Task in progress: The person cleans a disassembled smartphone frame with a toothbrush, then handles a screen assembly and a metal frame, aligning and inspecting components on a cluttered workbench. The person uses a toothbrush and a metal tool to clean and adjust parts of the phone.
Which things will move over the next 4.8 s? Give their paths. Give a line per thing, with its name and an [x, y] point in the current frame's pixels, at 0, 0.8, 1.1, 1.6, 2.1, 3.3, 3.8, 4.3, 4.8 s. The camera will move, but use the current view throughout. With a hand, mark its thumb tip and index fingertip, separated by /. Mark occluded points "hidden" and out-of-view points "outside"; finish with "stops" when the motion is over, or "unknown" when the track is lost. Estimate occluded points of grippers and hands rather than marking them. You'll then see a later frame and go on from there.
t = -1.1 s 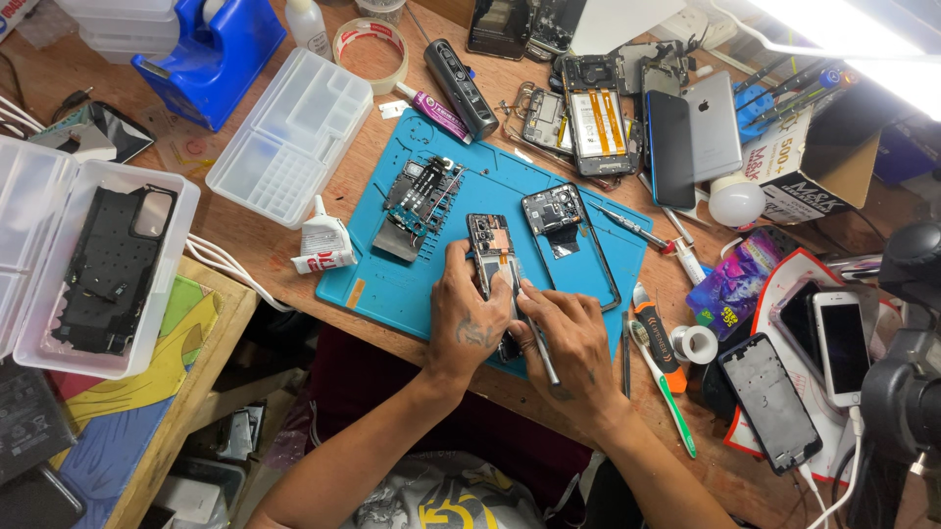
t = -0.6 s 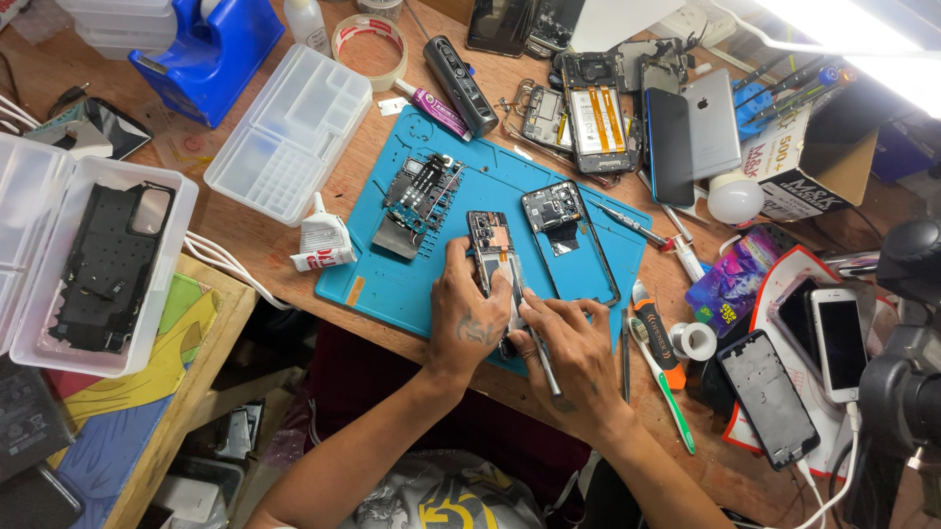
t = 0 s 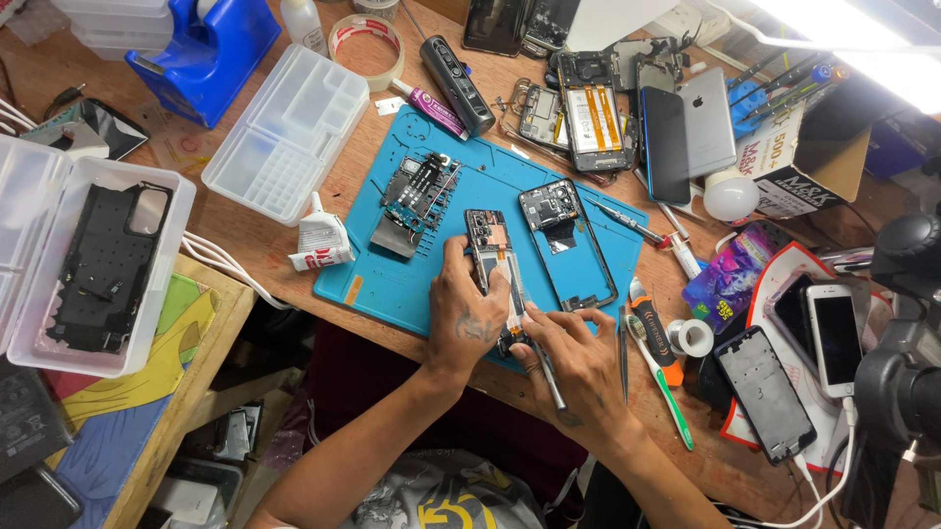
phone screen assembly with copper flex cable: [494, 276] [497, 279] [498, 280] [501, 280] [499, 279] [496, 279] [489, 289] [486, 291] [491, 297]
slim silver metal tool: [547, 370] [556, 384] [560, 388] [576, 359] [638, 324] [675, 282] [642, 256] [626, 260] [620, 259]
left hand: [498, 268]/[485, 249] [499, 268]/[485, 251] [497, 269]/[483, 252] [498, 272]/[485, 254] [497, 269]/[484, 248] [501, 267]/[481, 236] [497, 279]/[479, 246] [482, 308]/[447, 252] [486, 341]/[453, 286]
right hand: [517, 347]/[526, 328] [522, 365]/[529, 328] [524, 371]/[531, 346] [529, 352]/[536, 346] [607, 291]/[582, 312] [666, 288]/[680, 283] [642, 270]/[650, 260] [624, 272]/[635, 256] [622, 273]/[632, 256]

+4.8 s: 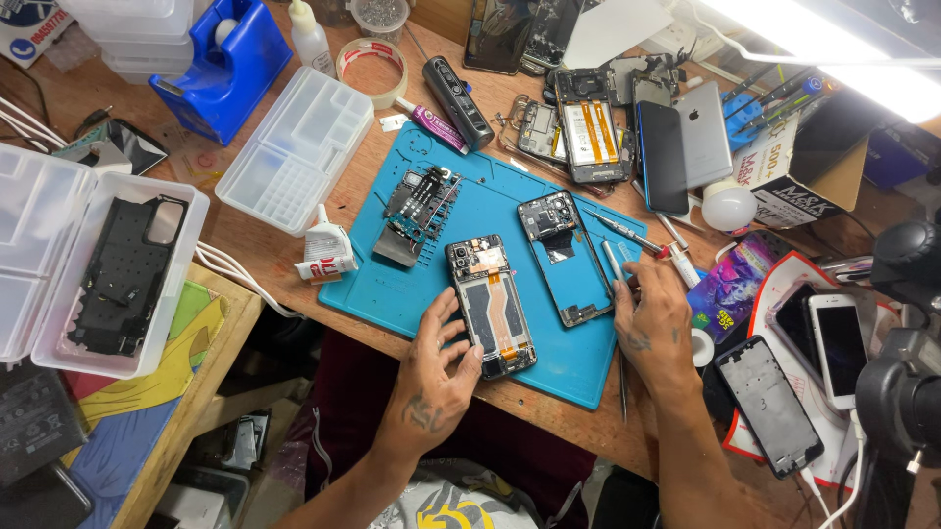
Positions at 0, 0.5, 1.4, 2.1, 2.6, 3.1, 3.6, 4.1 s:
slim silver metal tool: [615, 267] [607, 266] [605, 265] [607, 271] [594, 273] [585, 271] [584, 268] [597, 272]
flat black phone battery: [32, 420] [32, 420] [32, 420] [32, 420] [32, 420] [32, 420] [14, 403] outside
left hand: [479, 346]/[449, 292] [466, 345]/[436, 299] [462, 350]/[436, 306] [442, 349]/[442, 307] [78, 297]/[91, 274] outside [44, 411]/outside [45, 447]/outside
right hand: [617, 281]/[626, 265] [614, 284]/[624, 263] [610, 282]/[620, 257] [604, 290]/[612, 265] [593, 296]/[604, 270] [586, 292]/[596, 274] [587, 291]/[597, 269] [593, 291]/[602, 266]

